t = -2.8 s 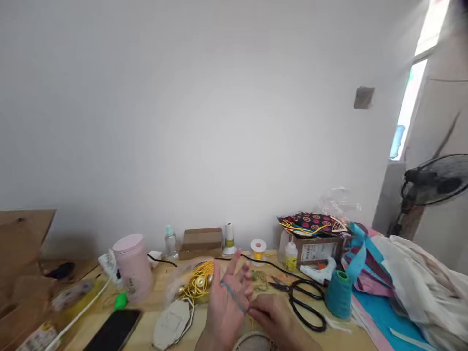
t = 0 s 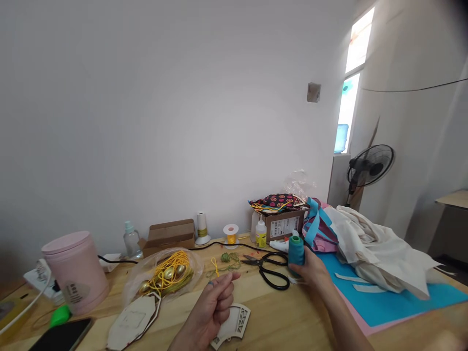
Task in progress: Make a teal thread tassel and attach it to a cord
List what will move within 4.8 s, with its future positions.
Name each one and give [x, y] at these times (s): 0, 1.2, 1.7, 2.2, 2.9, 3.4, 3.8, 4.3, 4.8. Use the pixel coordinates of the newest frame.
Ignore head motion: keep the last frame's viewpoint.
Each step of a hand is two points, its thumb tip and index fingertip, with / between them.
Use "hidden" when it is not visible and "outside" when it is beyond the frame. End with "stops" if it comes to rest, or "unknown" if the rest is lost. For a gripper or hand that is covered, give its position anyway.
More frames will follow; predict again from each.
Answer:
teal thread cone: [296, 251] [310, 236] [281, 271] [271, 271] [301, 261] stops
looped bundle of teal thread: [213, 283] hidden hidden hidden hidden [200, 280] [207, 295] [218, 324] [205, 321]
left hand: [231, 274]/[237, 275] [161, 266]/[156, 261] [169, 266]/[167, 260] [178, 266]/[178, 259] [203, 270]/[206, 271] [225, 276]/[225, 285] [215, 268]/[228, 277] [211, 275]/[250, 306] [184, 275]/[225, 273]
right hand: [293, 263]/[291, 250] [314, 244]/[302, 238] [274, 280]/[275, 269] [265, 277]/[270, 270] [288, 265]/[288, 258] [223, 280]/[220, 279] [229, 275]/[224, 273] [228, 290]/[224, 290] unknown

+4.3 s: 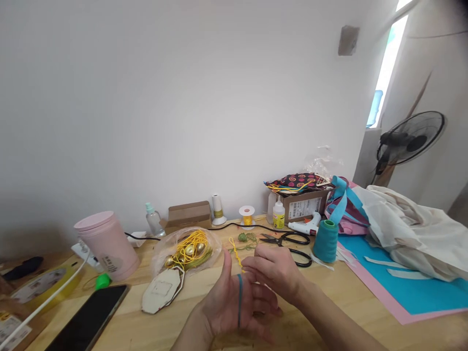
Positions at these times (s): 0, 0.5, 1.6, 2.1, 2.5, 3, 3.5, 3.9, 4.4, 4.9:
looped bundle of teal thread: [240, 298] [226, 295] [237, 294] [239, 303] [223, 274] hidden hidden hidden hidden hidden
left hand: [229, 252]/[271, 283] [202, 251]/[244, 251] [231, 249]/[263, 272] [233, 257]/[267, 316] [193, 247]/[222, 225] [225, 243]/[230, 263] [245, 248]/[247, 275] [247, 248]/[249, 276] [227, 243]/[228, 265] [223, 242]/[224, 262]

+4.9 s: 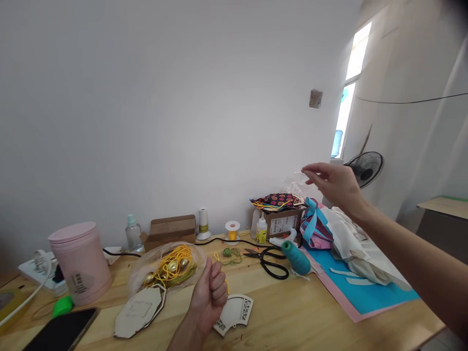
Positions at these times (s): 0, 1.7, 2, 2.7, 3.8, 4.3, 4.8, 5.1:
teal thread cone: [296, 258] hidden [403, 250] [296, 253] stops
looped bundle of teal thread: hidden hidden hidden hidden [220, 307] [230, 315] [221, 305] [188, 279]
left hand: [213, 255]/[213, 276] [112, 270]/[118, 262] [145, 256]/[149, 250] [198, 251]/[212, 255] [205, 262]/[243, 253] [219, 267]/[262, 272] [197, 264]/[238, 250] [161, 261]/[185, 238]

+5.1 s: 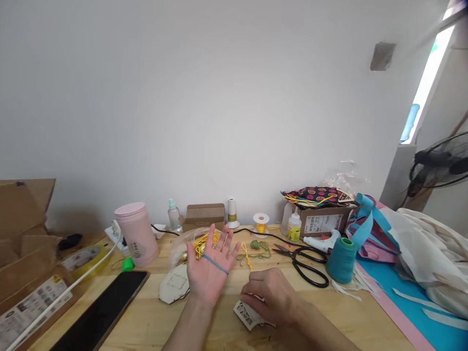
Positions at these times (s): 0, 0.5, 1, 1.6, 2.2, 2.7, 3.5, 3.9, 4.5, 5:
looped bundle of teal thread: [216, 264] [250, 289] [227, 268] [227, 271] [223, 269] [228, 271] [230, 271] [229, 272] [224, 270] [217, 266]
left hand: [191, 242]/[213, 224] [238, 247]/[264, 247] [203, 243]/[227, 224] [202, 243]/[226, 224] [195, 244]/[220, 223] [201, 246]/[227, 227] [204, 244]/[241, 231] [202, 242]/[231, 224] [196, 244]/[223, 224] [190, 244]/[213, 225]
right hand: [243, 295]/[244, 298] [248, 281]/[253, 279] [243, 284]/[241, 283] [248, 280]/[242, 279] [246, 283]/[241, 286] [248, 285]/[242, 287] [250, 291]/[245, 292] [250, 293]/[245, 296] [239, 288]/[243, 296] [242, 310]/[243, 314]

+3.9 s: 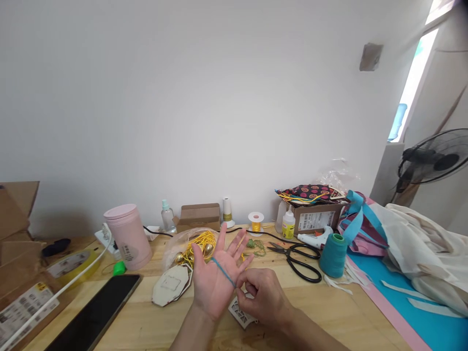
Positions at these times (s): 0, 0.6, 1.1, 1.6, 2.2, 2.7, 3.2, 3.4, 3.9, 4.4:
looped bundle of teal thread: [223, 272] [218, 269] [211, 266] [209, 265] [247, 298] [245, 312] [223, 287] [211, 267] [236, 284] [251, 307]
left hand: [196, 243]/[225, 223] [189, 244]/[217, 224] [183, 245]/[207, 225] [188, 242]/[208, 225] [239, 252]/[273, 258] [240, 259]/[292, 306] [200, 247]/[242, 235] [184, 245]/[211, 223] [226, 245]/[255, 248] [245, 257]/[286, 293]
right hand: [244, 292]/[240, 295] [234, 287]/[238, 295] [236, 309]/[238, 312] [245, 302]/[236, 302] [254, 274]/[242, 275] [249, 268]/[243, 269] [236, 288]/[234, 299] [236, 298]/[234, 306] [244, 279]/[241, 282] [250, 270]/[247, 272]

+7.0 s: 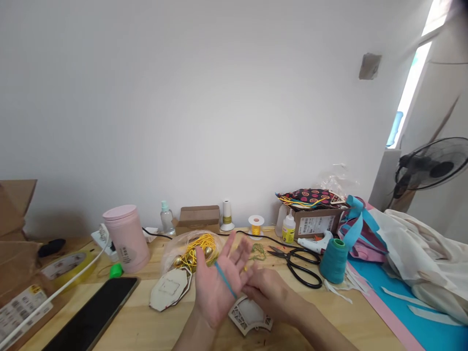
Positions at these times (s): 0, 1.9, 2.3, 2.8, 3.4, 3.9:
looped bundle of teal thread: [226, 281] [245, 294] hidden hidden hidden hidden
left hand: [202, 247]/[236, 232] [245, 254]/[253, 266] [274, 276]/[263, 308] [272, 275]/[262, 305] [262, 265]/[254, 296] [269, 288]/[250, 318]

